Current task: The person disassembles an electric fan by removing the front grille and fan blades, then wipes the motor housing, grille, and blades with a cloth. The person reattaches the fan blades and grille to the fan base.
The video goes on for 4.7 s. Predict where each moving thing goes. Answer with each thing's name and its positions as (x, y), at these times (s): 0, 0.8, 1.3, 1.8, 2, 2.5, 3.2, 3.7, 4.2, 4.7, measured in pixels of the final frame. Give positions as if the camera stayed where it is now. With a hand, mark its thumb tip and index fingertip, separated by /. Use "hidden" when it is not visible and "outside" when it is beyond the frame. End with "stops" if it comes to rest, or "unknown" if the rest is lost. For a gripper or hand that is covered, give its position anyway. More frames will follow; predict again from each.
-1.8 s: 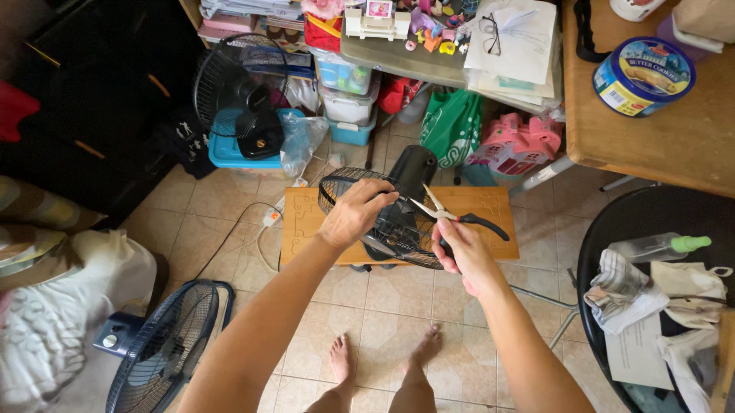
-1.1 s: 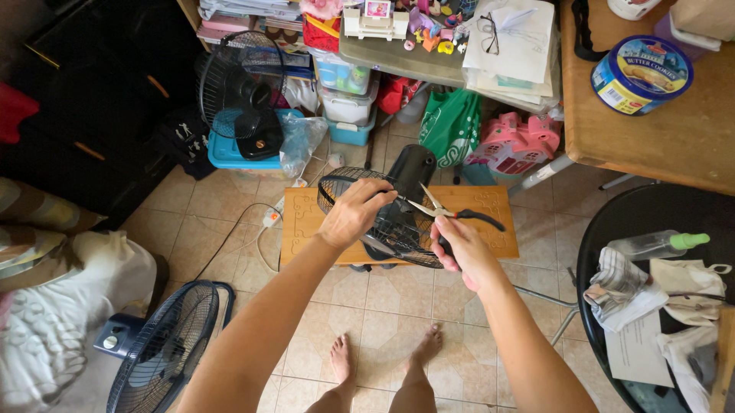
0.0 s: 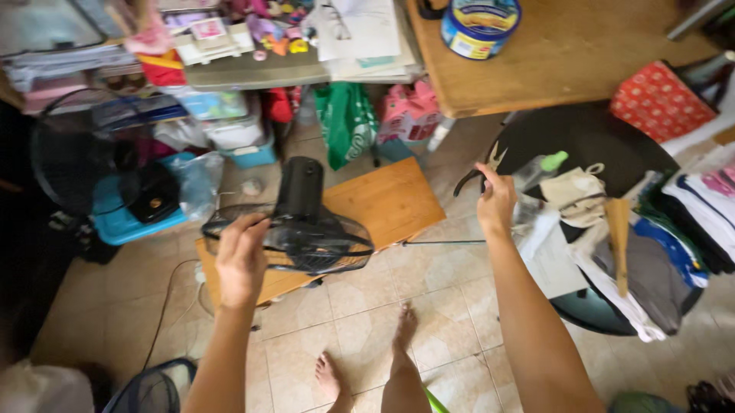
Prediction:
black-handled long-nose pliers: (483, 172) (454, 133) (467, 106) (475, 99) stops
round wire front grille: (287, 252) (303, 230) (304, 231) (287, 232) (285, 238) (281, 258) (277, 258) (280, 260) stops
black plastic grille rim ring: (288, 237) (304, 217) (302, 213) (289, 223) (287, 229) (287, 241) (279, 243) (286, 252) (281, 261) (283, 272)
left hand: (259, 231)/(264, 222) (270, 216)/(274, 208) (257, 219)/(263, 212) (253, 228)/(259, 215) (258, 232)/(261, 206) (268, 230)/(230, 205) (280, 260)/(245, 214) (277, 247)/(245, 222) (276, 245)/(215, 257) (261, 259)/(305, 249)
right hand: (491, 186)/(480, 164) (458, 134)/(451, 127) (472, 109)/(465, 104) (402, 142)/(400, 136) (347, 225)/(344, 205) (331, 240)/(332, 230) (330, 241)/(332, 231) (319, 246)/(320, 235) stops

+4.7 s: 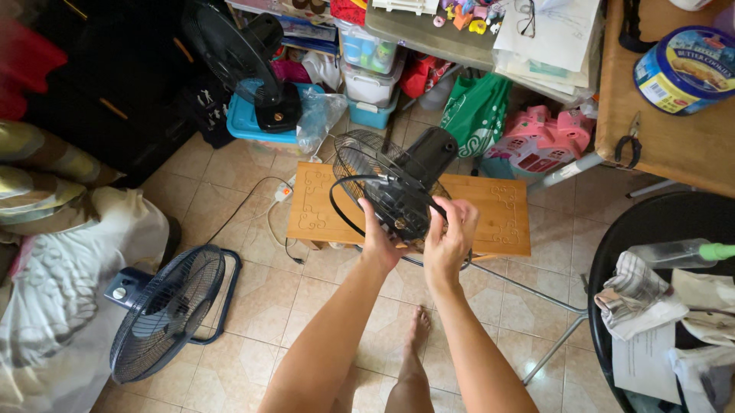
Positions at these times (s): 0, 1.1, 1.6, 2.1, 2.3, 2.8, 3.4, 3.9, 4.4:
round wire front grille: (385, 212) (374, 230) (377, 249) (486, 279) (500, 254) (496, 216) (485, 209) (478, 211) (478, 211)
black plastic grille rim ring: (390, 218) (391, 263) (409, 289) (498, 329) (516, 307) (502, 269) (476, 271) (541, 233) (483, 211)
left hand: (359, 200)/(394, 211) (334, 216)/(376, 210) (352, 258)/(381, 257) (426, 277)/(432, 288) (455, 256)/(460, 266) (467, 243)/(465, 245) (447, 237)/(443, 242) (509, 254)/(492, 244) (477, 255)/(472, 239)
right hand: (436, 208)/(437, 199) (382, 240)/(381, 220) (382, 271)/(386, 261) (488, 305)/(487, 296) (510, 291)/(506, 280) (509, 258)/(504, 249) (476, 258)/(474, 250) (560, 231)/(551, 228) (515, 240)/(520, 240)

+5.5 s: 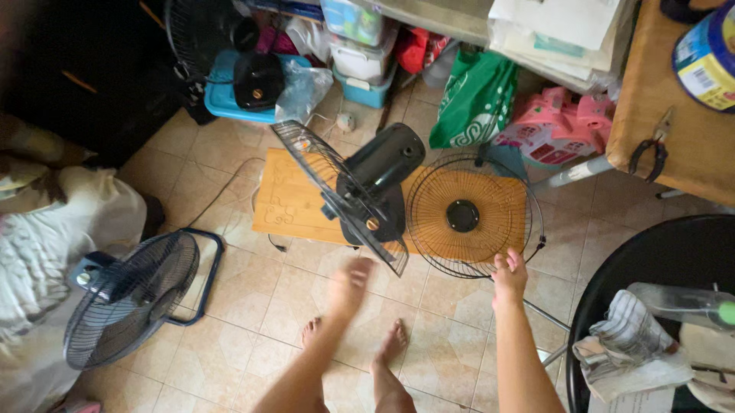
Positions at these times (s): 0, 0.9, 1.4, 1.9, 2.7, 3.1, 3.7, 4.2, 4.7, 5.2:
black fan body with rear grille: (367, 184) (333, 175) (322, 174) stops
left hand: (368, 269)/(374, 262) (231, 174)/(242, 155) (243, 209)/(228, 196) (318, 200)/(316, 198) (312, 199)/(313, 197) (320, 206)/(323, 203) (315, 202)/(314, 195) stops
right hand: (497, 256)/(507, 249) (423, 224)/(427, 211) (362, 232)/(347, 237) (349, 217)/(321, 219) (344, 219)/(339, 222) (354, 221)/(334, 222) (362, 225)/(354, 218) (365, 229)/(358, 226) (371, 232)/(350, 226) (349, 222)/(353, 218)

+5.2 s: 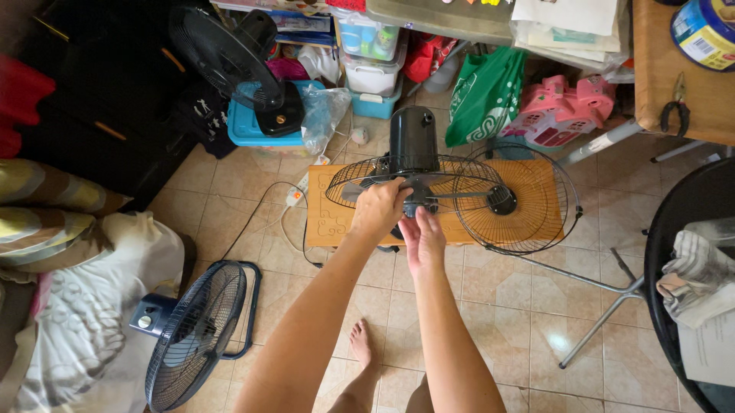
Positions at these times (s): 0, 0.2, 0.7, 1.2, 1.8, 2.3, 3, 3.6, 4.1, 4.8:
small round blade cap: (413, 209) (413, 210) (412, 209) (412, 211) (412, 210) (412, 211) (412, 212) (413, 213) (415, 217) (439, 223)
left hand: (409, 189)/(404, 186) (410, 188)/(404, 185) (410, 188)/(403, 183) (408, 187)/(402, 184) (408, 189)/(403, 187) (408, 188)/(403, 186) (408, 188)/(404, 186) (408, 188)/(402, 189) (410, 188)/(403, 188) (401, 203)/(397, 191)
right hand: (422, 213)/(420, 210) (427, 218)/(411, 217) (430, 207)/(412, 207) (437, 217)/(415, 221) (433, 216)/(420, 215) (434, 212)/(402, 217) (430, 214)/(406, 218) (434, 214)/(421, 215) (429, 209)/(418, 205) (417, 211)/(446, 205)

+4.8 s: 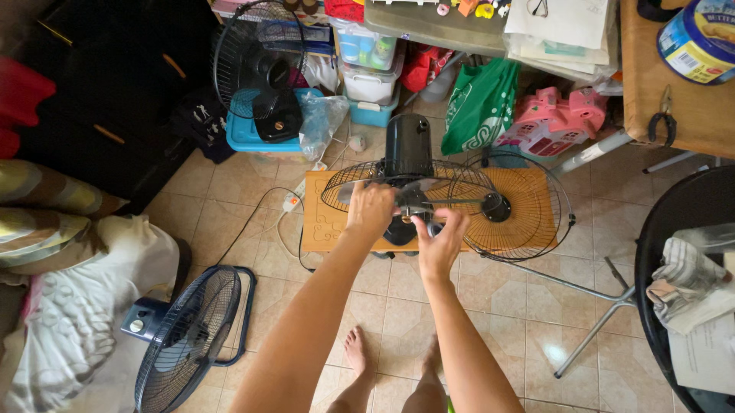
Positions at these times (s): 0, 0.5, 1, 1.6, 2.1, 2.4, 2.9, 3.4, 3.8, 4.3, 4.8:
small round blade cap: (434, 229) hidden hidden hidden hidden hidden (502, 261) (506, 244) (495, 238) stops
gray five-blade propeller: (408, 198) (407, 199) (407, 199) (406, 208) (408, 213) stops
left hand: (398, 209)/(394, 198) (395, 212)/(392, 192) (390, 210)/(392, 185) (380, 213)/(393, 189) (380, 224)/(399, 186) (385, 215)/(400, 188) (398, 228)/(397, 223) (493, 256)/(492, 236) (485, 246)/(483, 226) (473, 263)/(476, 254) (388, 189)/(400, 166)
right hand: (414, 218)/(441, 212) (401, 218)/(420, 195) (401, 219)/(421, 197) (401, 220)/(419, 195) (404, 225)/(420, 207) (407, 227)/(420, 203) (516, 241)/(515, 241) (513, 242)/(515, 237) (500, 242)/(504, 235) (482, 250)/(484, 244) (411, 242)/(439, 221)

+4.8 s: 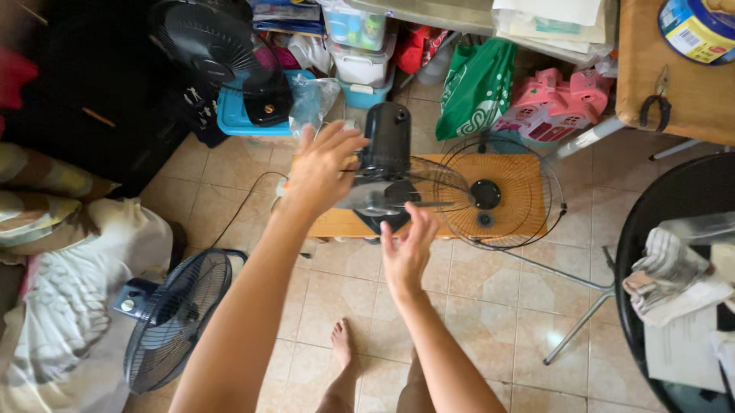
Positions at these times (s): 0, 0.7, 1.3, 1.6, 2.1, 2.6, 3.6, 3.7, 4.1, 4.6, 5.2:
gray five-blade propeller: (381, 200) (380, 191) (398, 234) (485, 242) (511, 207) (496, 197) (490, 192) stops
left hand: (355, 164)/(365, 138) (357, 158)/(376, 145) (364, 171)/(366, 124) (371, 195)/(368, 175) (371, 187)/(378, 174) (360, 194)/(364, 174) (346, 159)/(359, 145) (345, 161)/(359, 145) (353, 165)/(364, 147) stops
right hand: (382, 220)/(410, 199) (384, 204)/(393, 185) (427, 242)/(432, 235) (494, 248)/(507, 239) (519, 209)/(525, 213) (501, 201)/(502, 202) (410, 176)/(400, 182) (410, 174)/(397, 178) (406, 169)/(404, 170) (412, 170)/(409, 172) (418, 168)/(409, 173)

